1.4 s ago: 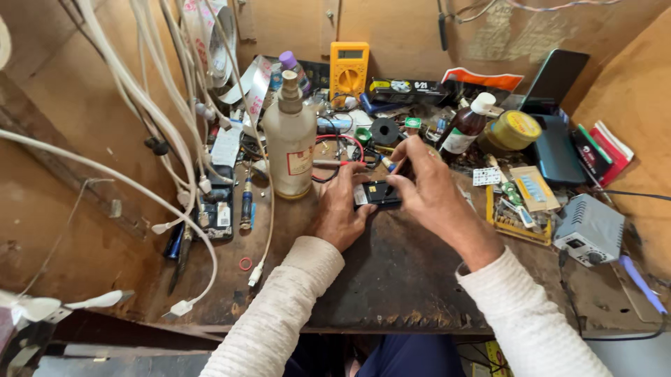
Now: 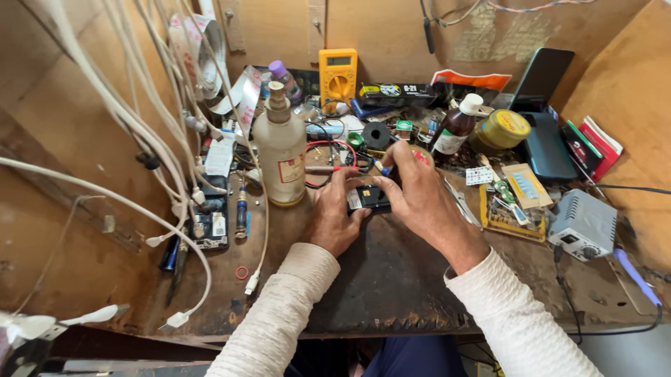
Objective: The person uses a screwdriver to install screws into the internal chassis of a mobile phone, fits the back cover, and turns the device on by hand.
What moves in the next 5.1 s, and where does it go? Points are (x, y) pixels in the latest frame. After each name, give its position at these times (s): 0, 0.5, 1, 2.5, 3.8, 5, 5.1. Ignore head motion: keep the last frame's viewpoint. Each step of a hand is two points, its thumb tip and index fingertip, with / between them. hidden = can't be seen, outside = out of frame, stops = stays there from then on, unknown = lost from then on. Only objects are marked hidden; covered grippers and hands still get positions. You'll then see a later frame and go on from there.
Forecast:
black and blue keypad phone: (369, 197) (373, 196) (373, 198) (373, 190) (376, 189) stops
slim black screwdriver: (394, 171) (414, 171) (462, 193) (462, 208) stops
left hand: (368, 213)/(355, 171) (365, 212)/(353, 172) (371, 211)/(356, 173) (363, 198)/(357, 165) (367, 201)/(362, 168) (375, 221)/(361, 167) (375, 221)/(364, 167)
right hand: (378, 179)/(389, 162) (397, 176)/(410, 166) (459, 194)/(477, 197) (392, 203)/(386, 196) stops

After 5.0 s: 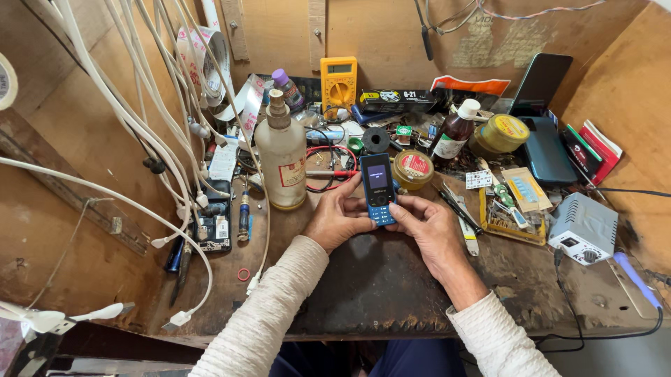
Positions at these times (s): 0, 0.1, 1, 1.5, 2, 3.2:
black and blue keypad phone: (379, 190) (379, 189) (378, 190) (372, 191) (368, 191) (375, 204)
left hand: (375, 224)/(362, 171) (375, 224)/(364, 171) (371, 207)/(363, 173) (364, 200)/(362, 174) (378, 206)/(349, 187) (360, 202)/(345, 201)
right hand: (394, 208)/(389, 199) (394, 208)/(389, 200) (394, 209)/(389, 199) (402, 202)/(388, 200) (406, 203)/(402, 195) (508, 183)/(469, 175)

